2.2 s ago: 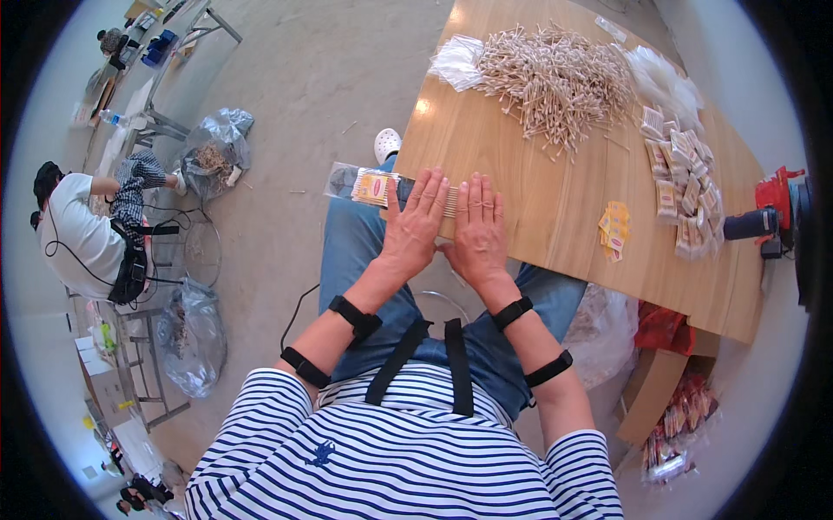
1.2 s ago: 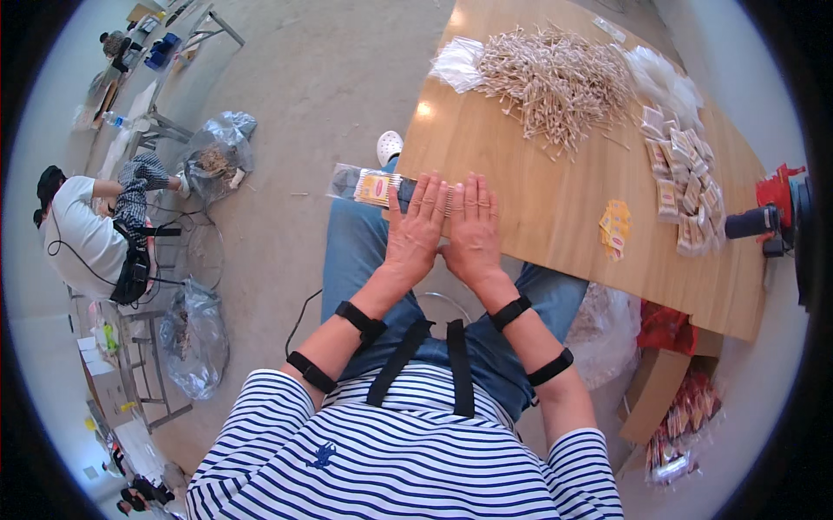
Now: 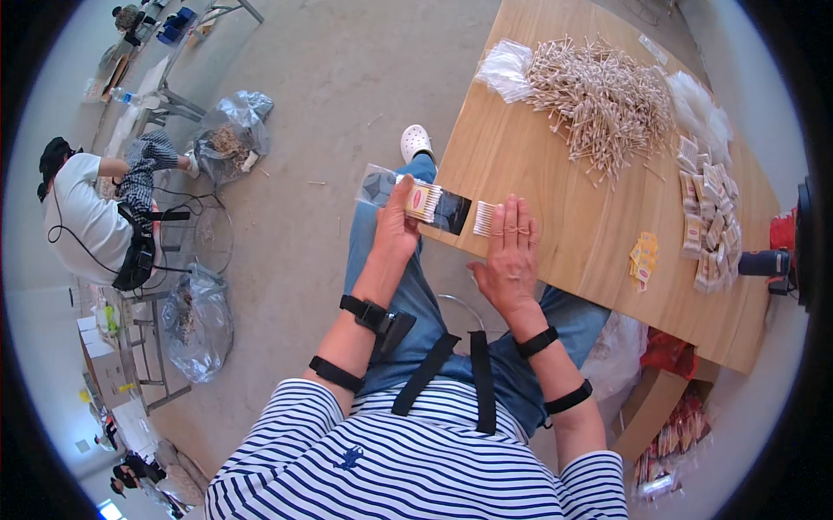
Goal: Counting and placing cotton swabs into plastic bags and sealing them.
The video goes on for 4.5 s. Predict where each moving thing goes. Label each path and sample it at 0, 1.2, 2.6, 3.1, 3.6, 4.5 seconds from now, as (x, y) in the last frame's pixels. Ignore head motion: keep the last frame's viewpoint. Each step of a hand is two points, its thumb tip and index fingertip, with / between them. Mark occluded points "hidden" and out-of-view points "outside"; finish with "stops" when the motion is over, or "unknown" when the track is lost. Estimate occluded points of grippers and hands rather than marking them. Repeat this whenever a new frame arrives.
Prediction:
bunch of cotton swabs: (492, 220) (443, 205) (444, 206) (436, 203) (430, 202) (427, 203)
left hand: (405, 176)/(411, 183) (412, 178)/(417, 184) (412, 177)/(414, 180) (399, 170)/(395, 170) (399, 172)/(396, 173) (395, 175)/(400, 178)
right hand: (475, 265)/(502, 206) (431, 242)/(453, 188) (429, 247)/(465, 190) (421, 251)/(464, 190) (421, 251)/(456, 188) (424, 246)/(451, 187)

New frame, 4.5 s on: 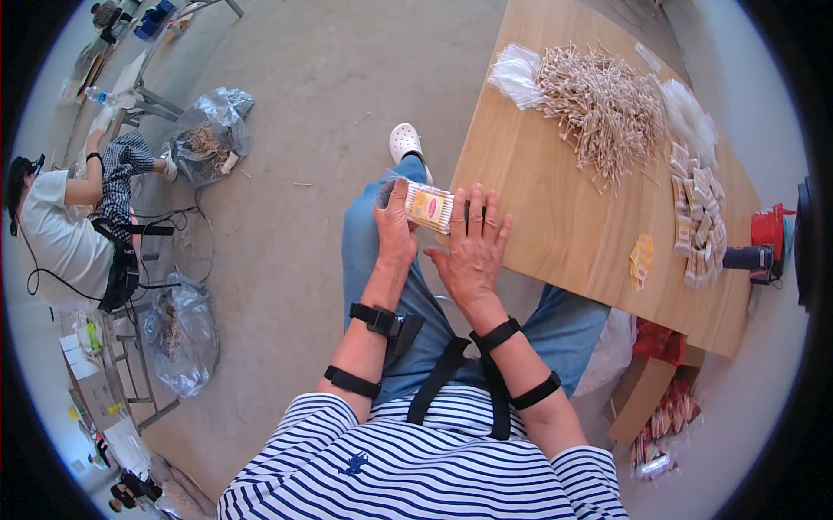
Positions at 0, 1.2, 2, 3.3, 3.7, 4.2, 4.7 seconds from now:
left hand: (400, 180)/(405, 183) (404, 180)/(405, 180) (402, 183)/(406, 181) (396, 182)/(409, 192) (395, 179)/(410, 188) (377, 217)/(370, 210) (485, 234)/(492, 199)
right hand: (431, 253)/(461, 193) (432, 251)/(467, 196) (427, 248)/(461, 193) (425, 249)/(467, 198) (439, 239)/(471, 194) (550, 182)/(580, 158) (528, 232)/(547, 200)

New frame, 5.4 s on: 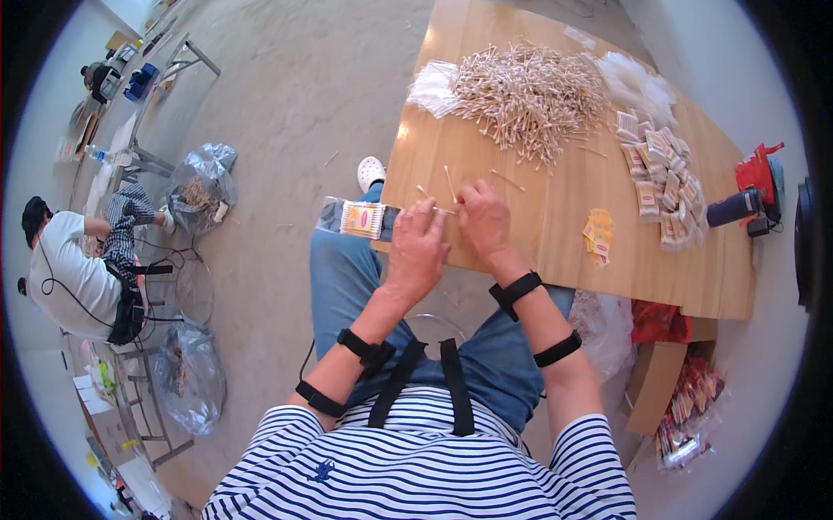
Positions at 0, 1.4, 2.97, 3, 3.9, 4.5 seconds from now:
bunch of cotton swabs: (439, 208) (451, 230) stops
left hand: (446, 248)/(442, 213) (459, 286)/(454, 215) (458, 285)/(457, 219) (457, 286)/(457, 220) (456, 289)/(457, 220) (463, 278)/(459, 209)
right hand: (458, 206)/(462, 202) (476, 227)/(476, 227) (464, 227)/(467, 225) (464, 227)/(468, 225) (480, 205)/(479, 203) (467, 227)/(467, 228)

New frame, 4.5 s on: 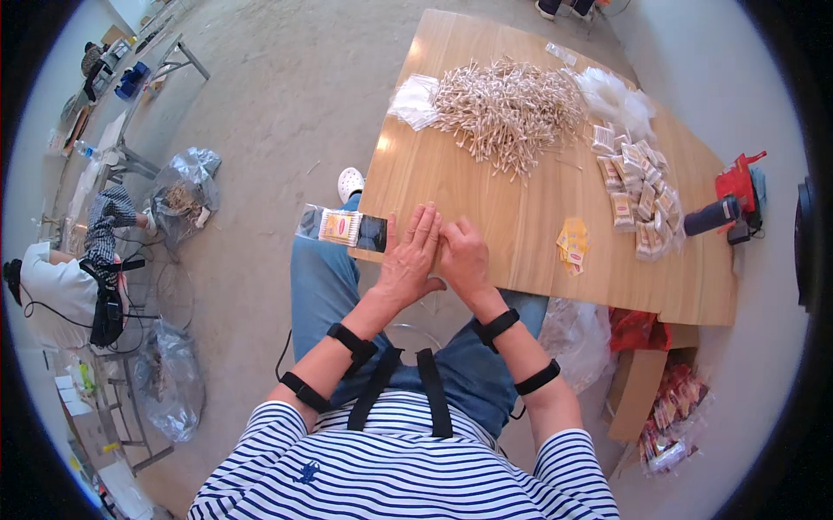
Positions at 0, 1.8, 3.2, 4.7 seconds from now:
right hand: (444, 237)/(444, 237) (470, 184)/(473, 179) (488, 189)/(491, 189) (468, 212)/(469, 213)

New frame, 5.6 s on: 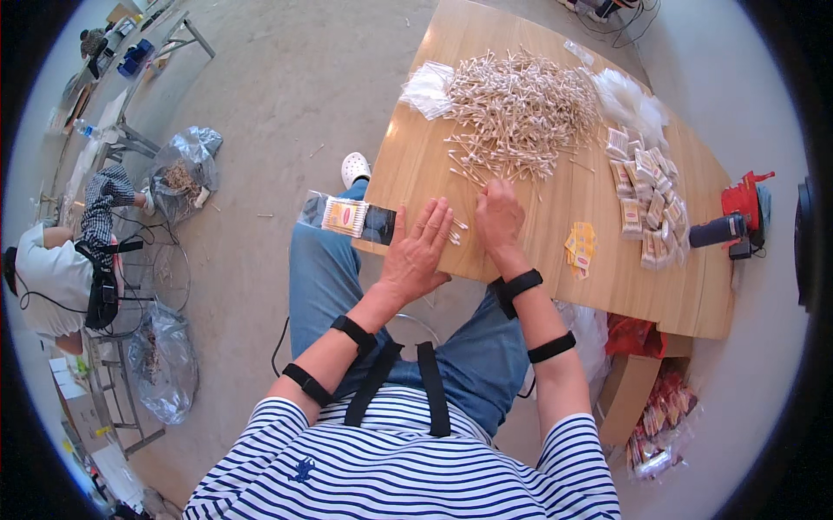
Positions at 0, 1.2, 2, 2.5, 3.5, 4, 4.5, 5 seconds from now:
right hand: (480, 195)/(486, 192) (476, 185)/(479, 184) (485, 175)/(485, 176) (479, 182)/(482, 181) (494, 173)/(496, 172) (473, 202)/(475, 200) (467, 197)/(470, 193) (504, 189)/(506, 188)

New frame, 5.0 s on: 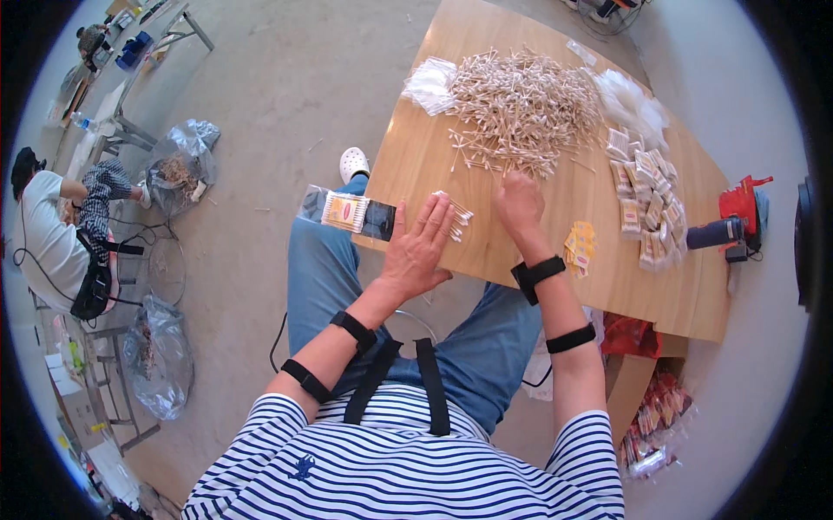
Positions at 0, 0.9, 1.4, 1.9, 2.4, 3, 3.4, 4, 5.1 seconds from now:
bunch of cotton swabs: (453, 217) (453, 215) (453, 222) (446, 231) (450, 226) (435, 218) stops
left hand: (446, 278)/(451, 209) (446, 277)/(450, 207) (433, 273)/(451, 205) (430, 285)/(445, 215) (430, 278)/(446, 210) (408, 277)/(414, 228) (418, 275)/(423, 230) (424, 269)/(423, 224) (433, 260)/(419, 213)
right hand: (505, 188)/(507, 187) (460, 222)/(469, 200) (436, 288)/(460, 212) (434, 295)/(453, 222) (438, 283)/(459, 215) (430, 278)/(453, 207) stops

